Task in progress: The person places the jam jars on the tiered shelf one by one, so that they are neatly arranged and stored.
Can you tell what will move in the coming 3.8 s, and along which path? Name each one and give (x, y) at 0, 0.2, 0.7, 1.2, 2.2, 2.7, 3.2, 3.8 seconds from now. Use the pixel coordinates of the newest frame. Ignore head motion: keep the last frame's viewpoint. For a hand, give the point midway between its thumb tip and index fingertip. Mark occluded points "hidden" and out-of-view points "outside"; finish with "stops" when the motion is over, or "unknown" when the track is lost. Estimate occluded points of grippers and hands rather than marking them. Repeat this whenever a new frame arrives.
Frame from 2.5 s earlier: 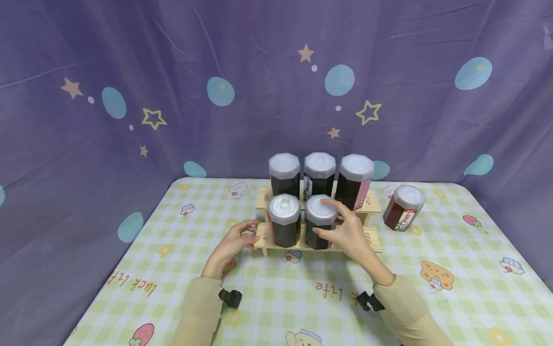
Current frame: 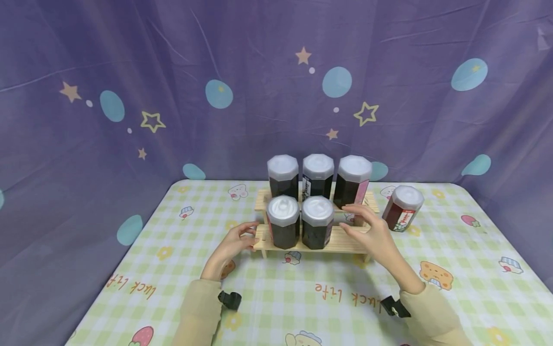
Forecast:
right hand: (336, 217) (343, 216) (363, 211) (378, 204) (397, 198) stops

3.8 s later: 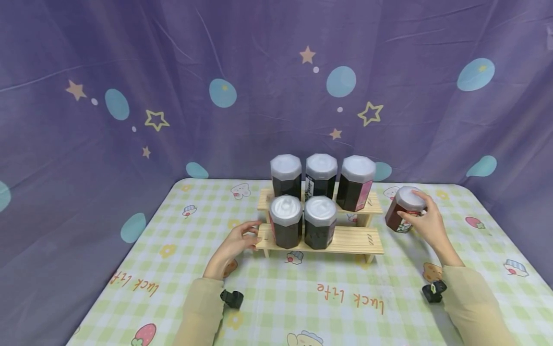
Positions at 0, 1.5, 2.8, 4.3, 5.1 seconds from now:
red jam jar with silver lid: (405, 210) (408, 214) (397, 219) (362, 223) (358, 224)
right hand: (400, 199) (404, 205) (393, 212) (356, 215) (351, 218)

